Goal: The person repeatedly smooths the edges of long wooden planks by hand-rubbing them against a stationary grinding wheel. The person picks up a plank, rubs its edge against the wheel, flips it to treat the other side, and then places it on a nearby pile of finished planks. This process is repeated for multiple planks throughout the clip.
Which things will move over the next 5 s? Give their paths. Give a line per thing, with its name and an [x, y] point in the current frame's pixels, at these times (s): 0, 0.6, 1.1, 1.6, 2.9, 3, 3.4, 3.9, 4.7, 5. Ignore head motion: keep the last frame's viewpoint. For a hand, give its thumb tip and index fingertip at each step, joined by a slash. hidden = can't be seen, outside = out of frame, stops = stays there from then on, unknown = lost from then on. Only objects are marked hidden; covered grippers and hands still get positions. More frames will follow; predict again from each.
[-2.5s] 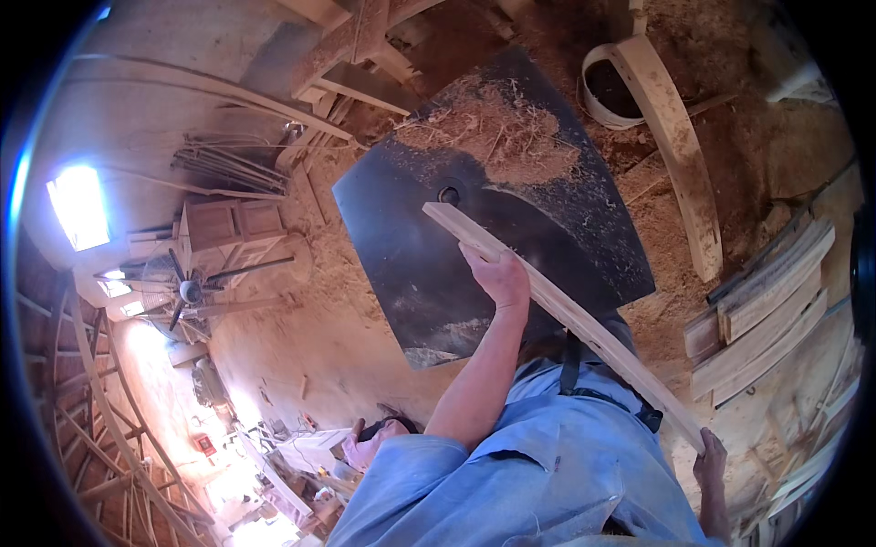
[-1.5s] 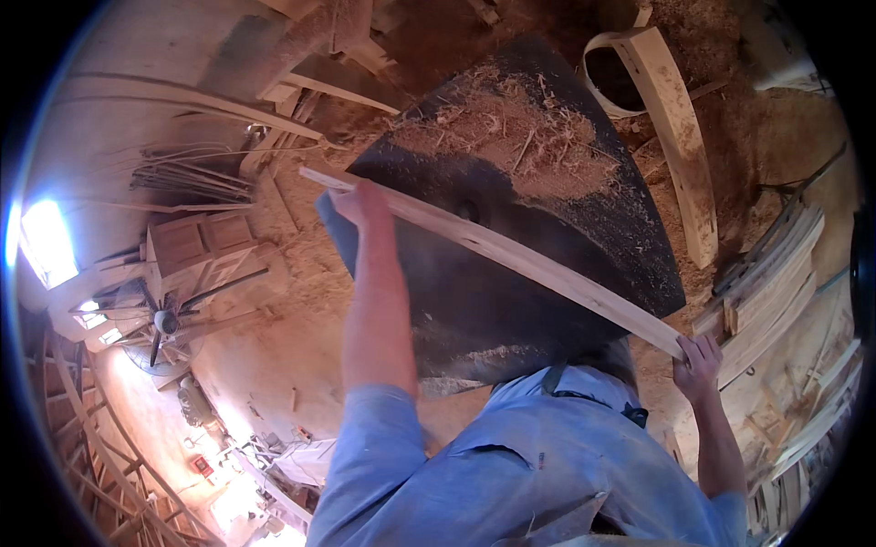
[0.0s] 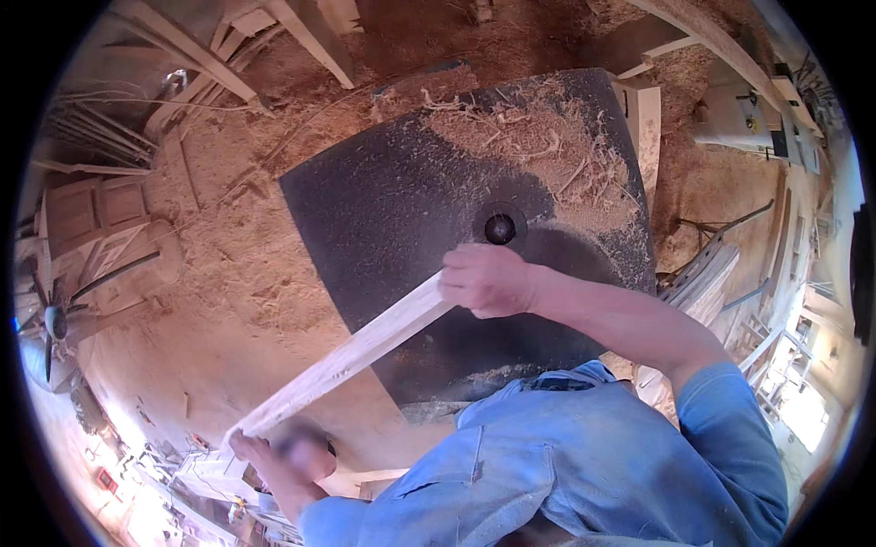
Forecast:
long curved wooden plank: [349, 356] [229, 432] [644, 302] [481, 283] [599, 349] [597, 354] [597, 350] [637, 329] [585, 197] [448, 188]
right hand: [462, 299]/[462, 295] [553, 331]/[545, 316] [718, 365]/[707, 333] [629, 371]/[623, 359] [637, 426]/[638, 412] [638, 429]/[639, 416] [637, 425]/[639, 413] [635, 397]/[641, 386] [605, 298]/[605, 282] [564, 267]/[557, 246]

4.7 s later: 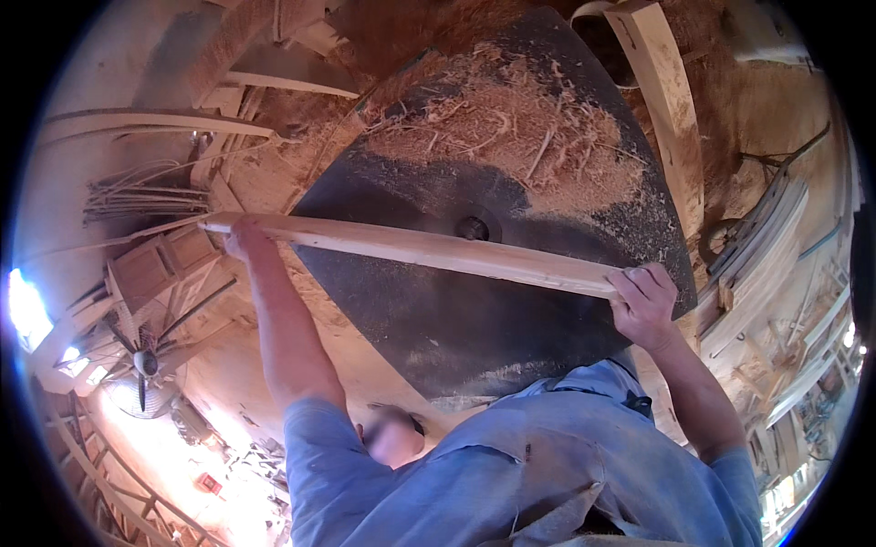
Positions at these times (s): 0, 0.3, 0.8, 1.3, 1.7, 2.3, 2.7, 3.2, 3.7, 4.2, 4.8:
long curved wooden plank: [431, 250] [373, 266] [368, 348] [374, 347] [397, 320] [737, 269] [743, 336] [766, 304] [769, 294] stops
long curved wooden plank: [755, 297] [755, 297] [755, 297] [755, 297] [755, 297] [755, 297] [755, 297] [755, 297] [763, 294] [770, 343] [786, 353]
left hand: [245, 220]/[237, 217] [242, 288]/[241, 288] [313, 405]/[312, 403] [316, 375]/[309, 367] [302, 361]/[287, 342] [692, 351]/[692, 325] [596, 345]/[595, 337] [595, 361]/[587, 332] unknown
right hand: [620, 292]/[612, 277] [554, 266]/[535, 247] [461, 297]/[439, 295] [561, 317]/[527, 299] [632, 333]/[647, 321] [692, 396]/[681, 404] [686, 382]/[671, 384] [719, 328]/[719, 330] [697, 312]/[715, 315] [730, 366]/[725, 348] [735, 410]/[736, 388]

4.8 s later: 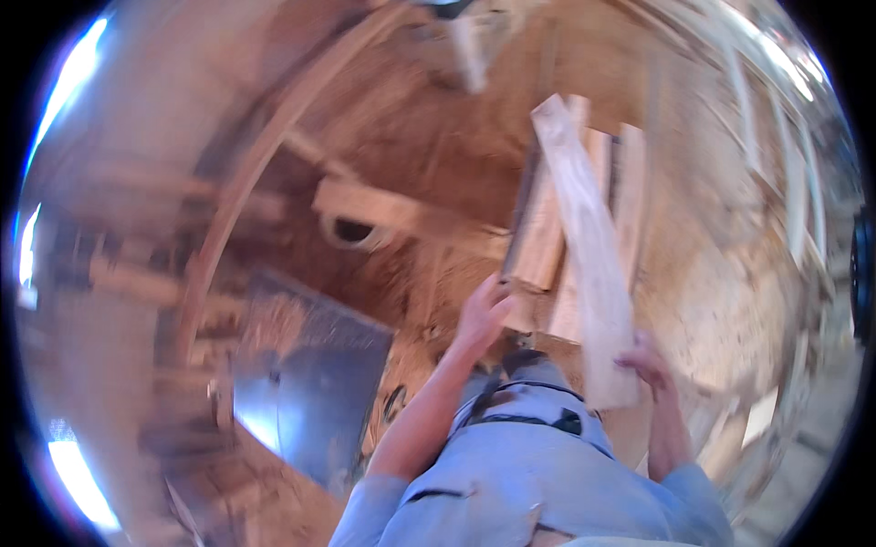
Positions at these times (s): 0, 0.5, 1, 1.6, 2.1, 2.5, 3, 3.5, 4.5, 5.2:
long curved wooden plank: [591, 246] [330, 370] [313, 409] [269, 395] [306, 386] [351, 381] [336, 378] [298, 377] [238, 389] [278, 458]
left hand: [508, 302]/[488, 278] [351, 365]/[350, 363] [293, 413]/[289, 415] [238, 395]/[234, 393] [278, 389]/[266, 385] [313, 384]/[298, 385] [301, 384]/[288, 384] [277, 388]/[265, 385] [233, 414]/[231, 413] outside
right hand: [621, 359]/[612, 337] [518, 354]/[489, 319] [468, 341]/[434, 340] [434, 370]/[410, 358] [547, 349]/[515, 342] [615, 331]/[586, 326] [589, 330]/[560, 324] [524, 332]/[501, 327] [349, 347]/[334, 345] [280, 410]/[276, 409]

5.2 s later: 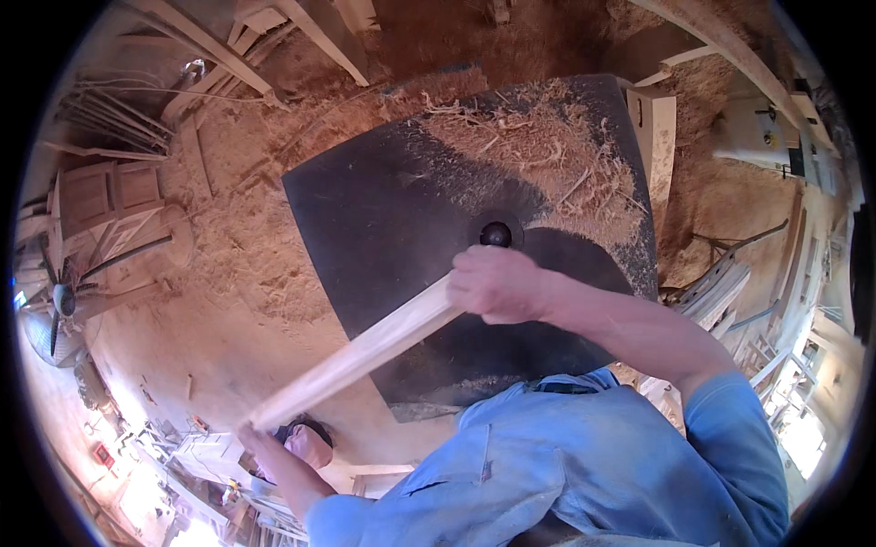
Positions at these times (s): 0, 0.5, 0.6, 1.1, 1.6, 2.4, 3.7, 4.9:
long curved wooden plank: [367, 350] [307, 524] outside [604, 241] [554, 352] [605, 354] [587, 331] [412, 228]
left hand: [240, 421]/[241, 418] [191, 483]/[183, 486] [146, 511]/[138, 520] [773, 307]/[808, 266] [426, 298]/[366, 304] [477, 247]/[435, 209] [465, 238]/[420, 204] [195, 233]/[191, 232]
right hand: [470, 301]/[468, 298] [491, 348]/[460, 335] [505, 349]/[483, 331] [753, 393]/[764, 338] [642, 383]/[632, 380] [652, 422]/[652, 406] [660, 408]/[662, 398] [591, 285]/[581, 262]

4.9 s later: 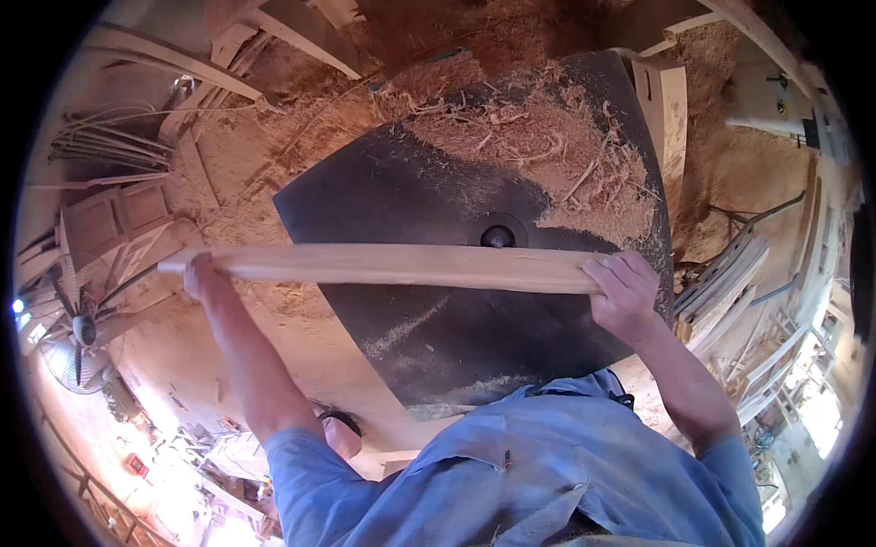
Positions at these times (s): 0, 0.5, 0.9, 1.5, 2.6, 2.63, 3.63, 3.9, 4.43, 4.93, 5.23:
long curved wooden plank: [397, 264] [351, 369] [367, 371] [475, 339] [678, 374] [678, 366] [716, 337] stops
long curved wooden plank: hidden hidden hidden hidden [712, 340] [712, 340] [718, 344] [715, 354] [716, 363] [715, 426] [730, 410]
left hand: [203, 254]/[199, 253] [273, 402]/[274, 395] [312, 382]/[312, 364] [378, 391]/[394, 345] [512, 369]/[512, 362] [515, 371]/[515, 363] [480, 428]/[470, 421] [485, 420]/[475, 411] [531, 400]/[520, 381] [670, 396]/[669, 375] [719, 399]/[718, 379]
right hand: [602, 287]/[590, 265] [487, 304]/[466, 303] [523, 356]/[506, 334] [636, 389]/[635, 392] [633, 404]/[623, 402] [633, 401]/[625, 400] [649, 345]/[665, 354] [656, 360]/[657, 349] [665, 365]/[663, 358] [649, 453]/[650, 442] [642, 472]/[655, 461]

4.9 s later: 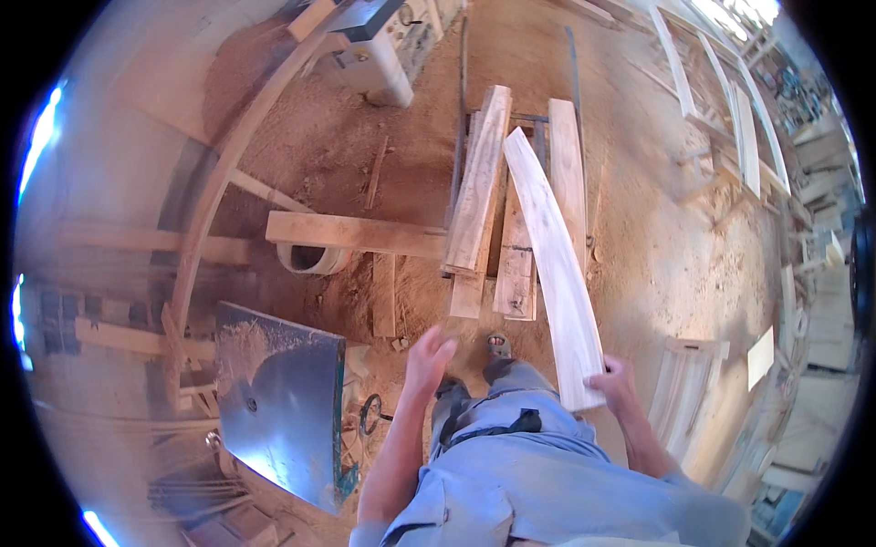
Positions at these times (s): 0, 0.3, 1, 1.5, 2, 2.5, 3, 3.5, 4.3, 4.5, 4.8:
long curved wooden plank: [558, 267] [498, 247] [312, 371] [267, 421] [241, 414] [298, 399] [312, 393] [291, 394] [228, 407] [222, 409] [211, 416]
left hand: [453, 344]/[447, 330] [518, 251]/[507, 242] [325, 374]/[328, 361] [246, 426]/[246, 433] [225, 420]/[221, 423] [275, 406]/[267, 419] [288, 401]/[277, 415] [275, 405]/[260, 412] [229, 426]/[224, 430] [224, 430]/[219, 433] [219, 441]/[216, 442]
right hand: [589, 382]/[587, 368] [605, 410]/[603, 381] [518, 368]/[510, 351] [405, 364]/[387, 355] [372, 374]/[359, 366] [525, 324]/[496, 322] [545, 311]/[522, 308] [517, 317]/[494, 315] [356, 354]/[340, 349] [339, 360]/[324, 356] [309, 368]/[294, 365]

